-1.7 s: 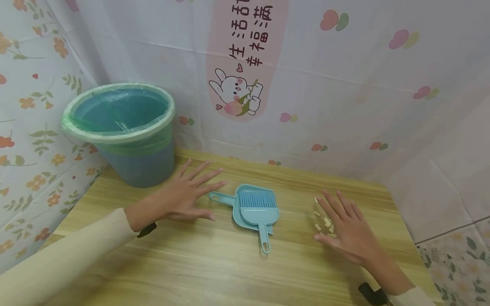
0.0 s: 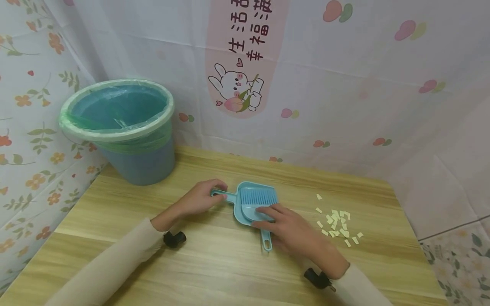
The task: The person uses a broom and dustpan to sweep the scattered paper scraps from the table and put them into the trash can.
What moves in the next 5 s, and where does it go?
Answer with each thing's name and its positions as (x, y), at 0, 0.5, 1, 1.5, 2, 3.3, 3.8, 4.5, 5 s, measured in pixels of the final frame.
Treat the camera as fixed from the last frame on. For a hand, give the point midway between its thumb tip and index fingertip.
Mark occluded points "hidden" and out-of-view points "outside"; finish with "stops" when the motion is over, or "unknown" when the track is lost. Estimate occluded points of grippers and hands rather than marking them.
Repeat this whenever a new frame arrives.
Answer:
light blue dustpan: (250, 204) (250, 204) (250, 203) (250, 203) (249, 203) (251, 213) stops
light blue hand brush: (260, 210) (261, 210) (260, 209) (260, 209) (259, 209) (285, 203) (296, 213) (297, 221) (297, 218)
left hand: (229, 193) (231, 200) (234, 199) (236, 198) (235, 202) (231, 214) stops
right hand: (263, 233) (262, 233) (263, 235) (263, 236) (261, 236) (285, 205) (301, 208) (302, 214) (301, 208)

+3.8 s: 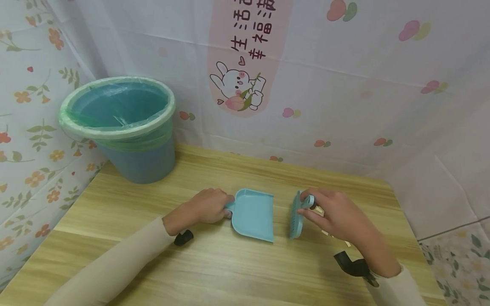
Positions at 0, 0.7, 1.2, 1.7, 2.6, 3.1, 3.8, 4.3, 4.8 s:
light blue hand brush: (297, 213) (298, 221) (298, 218) (319, 203) (328, 184) (312, 191) (314, 207) (327, 210) (320, 215)
bunch of pale yellow paper scraps: (330, 220) (330, 220) (330, 220) (330, 220) (330, 220) (330, 220) (320, 227) (316, 227) (309, 223)
right hand: (303, 208) (303, 214) (302, 208) (327, 189) (336, 182) (320, 194) (318, 199) (334, 201) (327, 209)

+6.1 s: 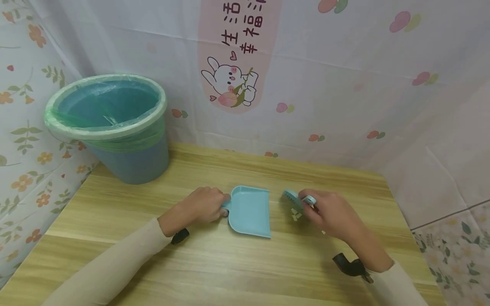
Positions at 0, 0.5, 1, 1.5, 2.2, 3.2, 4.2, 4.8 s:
light blue hand brush: (297, 203) (323, 207) (308, 202) (302, 196) (304, 210) (294, 211) (266, 203) (285, 203)
bunch of pale yellow paper scraps: (296, 215) (296, 214) (296, 214) (296, 214) (294, 213) (283, 214) (247, 211) (241, 211)
right hand: (306, 202) (324, 202) (312, 197) (308, 190) (308, 204) (297, 206) (274, 196) (290, 197)

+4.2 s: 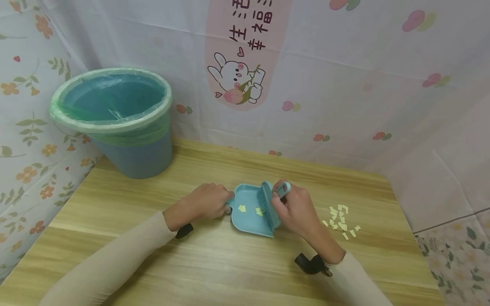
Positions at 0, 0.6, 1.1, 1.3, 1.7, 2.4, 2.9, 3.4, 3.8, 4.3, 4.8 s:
light blue hand brush: (270, 202) (289, 203) (269, 206) (263, 203) (277, 198) (299, 206) stops
bunch of pale yellow paper scraps: (250, 210) (244, 209) (244, 209) (244, 209) (244, 209) (244, 209) (244, 209) (244, 209) (244, 210) (244, 209) (241, 201)
left hand: (231, 208) (231, 207) (231, 207) (232, 207) (231, 207) (231, 207) (230, 207) (231, 208) (230, 209) (230, 208) (225, 200)
right hand: (278, 195) (295, 196) (272, 199) (269, 195) (289, 188) (309, 197) stops

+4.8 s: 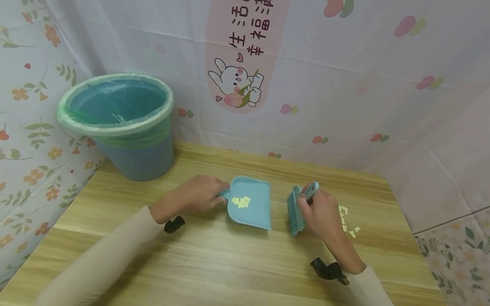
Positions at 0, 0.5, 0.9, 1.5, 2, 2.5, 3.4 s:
light blue dustpan: (248, 201) (241, 185) (231, 173) (210, 154) (196, 135) (173, 117) (121, 93)
bunch of pale yellow paper scraps: (241, 201) (233, 186) (223, 175) (203, 158) (189, 141) (166, 124) (117, 101)
left hand: (225, 201) (217, 188) (206, 178) (184, 160) (169, 142) (142, 126) (86, 101)

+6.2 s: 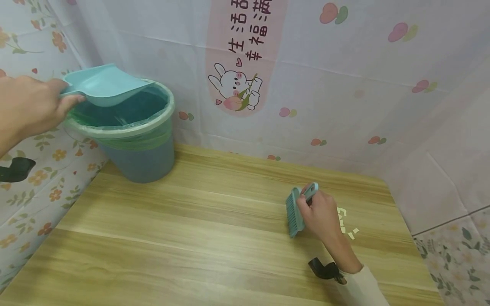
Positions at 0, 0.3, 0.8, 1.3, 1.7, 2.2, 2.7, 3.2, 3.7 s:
light blue dustpan: (108, 84) (123, 85) (165, 107) (204, 147) (228, 169) (249, 186) (255, 200) (260, 212) (257, 215)
left hand: (70, 87) (85, 93) (128, 116) (170, 151) (197, 170) (220, 186) (228, 199) (237, 208) (236, 211)

